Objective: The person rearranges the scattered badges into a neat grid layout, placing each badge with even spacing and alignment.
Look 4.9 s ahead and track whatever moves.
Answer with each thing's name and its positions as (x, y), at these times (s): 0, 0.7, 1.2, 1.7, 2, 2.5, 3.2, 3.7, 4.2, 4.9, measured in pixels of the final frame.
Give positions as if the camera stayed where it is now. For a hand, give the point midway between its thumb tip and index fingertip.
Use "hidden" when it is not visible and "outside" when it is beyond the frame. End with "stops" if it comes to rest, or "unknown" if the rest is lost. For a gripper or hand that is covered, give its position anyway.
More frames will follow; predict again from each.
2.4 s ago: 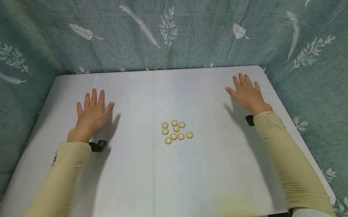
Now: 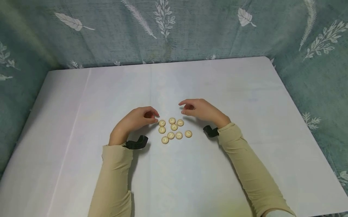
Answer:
round gold badge: (162, 130) (162, 130) (162, 130) (161, 127) (157, 121) (155, 122) (161, 126) (162, 127) stops
left hand: (154, 118) (155, 117) (155, 122) (157, 127) (155, 122) (153, 122) (157, 124) (158, 127) stops
right hand: (176, 109) (172, 116) (172, 116) (172, 115) (172, 115) (172, 115) (172, 114) (171, 116) (168, 120) (163, 119)

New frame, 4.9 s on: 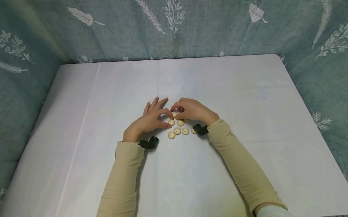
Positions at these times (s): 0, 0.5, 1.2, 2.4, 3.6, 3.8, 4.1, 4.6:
round gold badge: (175, 115) (174, 114) (177, 115) (180, 102) (170, 109) stops
right hand: (169, 115) (169, 115) (172, 113) (175, 101) (165, 107) stops

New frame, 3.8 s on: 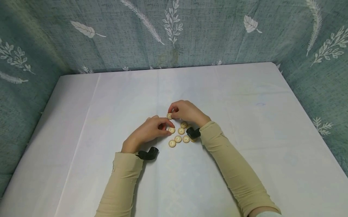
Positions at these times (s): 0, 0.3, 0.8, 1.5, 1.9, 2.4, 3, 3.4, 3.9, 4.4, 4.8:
right hand: (165, 115) (165, 115) (165, 116) (166, 116) (166, 116) (170, 112) (171, 110) (175, 112) (178, 120) (178, 123) (179, 125)

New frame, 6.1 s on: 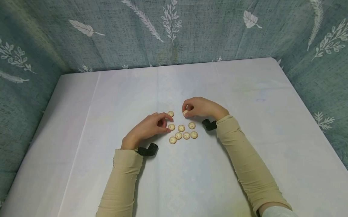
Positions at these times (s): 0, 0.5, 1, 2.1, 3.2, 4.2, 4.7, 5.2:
round gold badge: (186, 113) (189, 109) (189, 106) (181, 101) (174, 100) (169, 102) stops
right hand: (180, 114) (184, 109) (184, 107) (176, 101) (169, 100) (164, 102) stops

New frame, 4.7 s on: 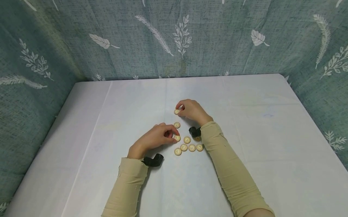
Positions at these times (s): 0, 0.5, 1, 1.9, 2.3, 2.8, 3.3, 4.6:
right hand: (173, 112) (173, 112) (173, 112) (173, 111) (173, 112) (175, 101) (180, 105) (190, 128)

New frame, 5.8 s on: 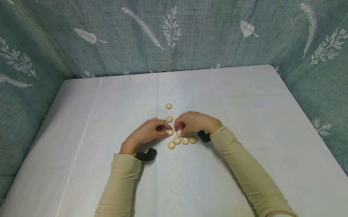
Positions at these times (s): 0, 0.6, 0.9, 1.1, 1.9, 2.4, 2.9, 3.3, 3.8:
round gold badge: (179, 133) (181, 133) (182, 127) (184, 125) (190, 119) (189, 119) (186, 115) (184, 111) (185, 106)
right hand: (176, 133) (177, 132) (178, 128) (180, 125) (185, 119) (184, 119) (181, 115) (180, 110) (180, 106)

